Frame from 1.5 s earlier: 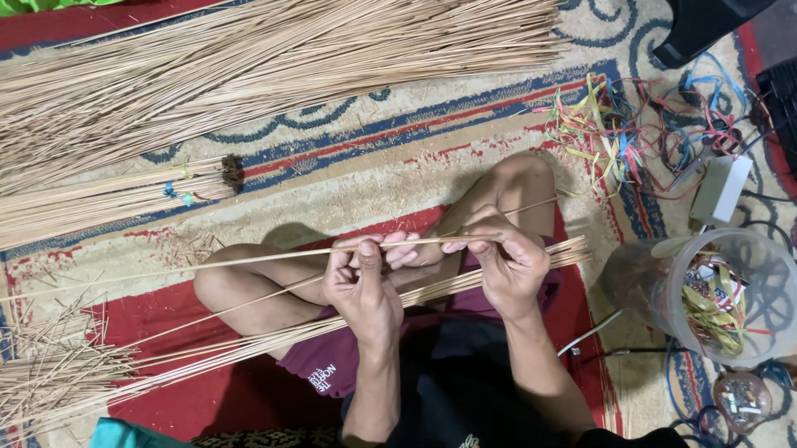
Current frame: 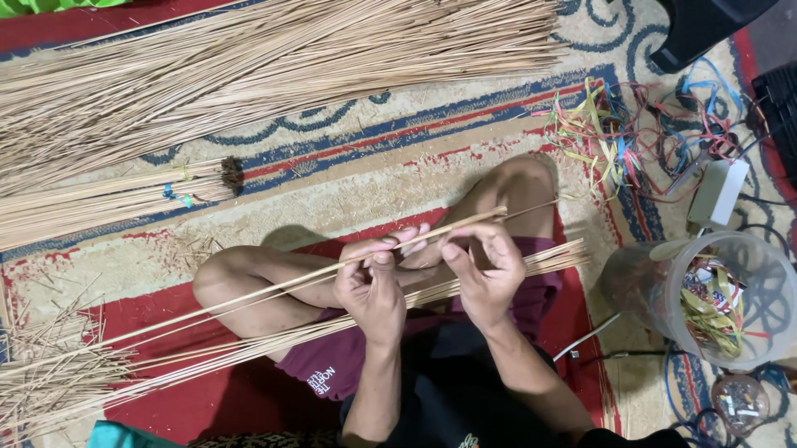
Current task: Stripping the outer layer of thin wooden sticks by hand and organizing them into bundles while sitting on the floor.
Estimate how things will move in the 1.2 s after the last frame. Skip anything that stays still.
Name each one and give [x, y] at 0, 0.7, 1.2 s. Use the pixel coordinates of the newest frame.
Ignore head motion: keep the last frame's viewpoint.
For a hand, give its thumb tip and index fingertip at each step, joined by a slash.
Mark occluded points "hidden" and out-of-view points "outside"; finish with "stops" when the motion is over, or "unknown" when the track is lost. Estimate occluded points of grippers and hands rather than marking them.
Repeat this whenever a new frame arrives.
right hand: [447, 240]/[455, 232] [450, 242]/[441, 253] [505, 213]/[487, 221]

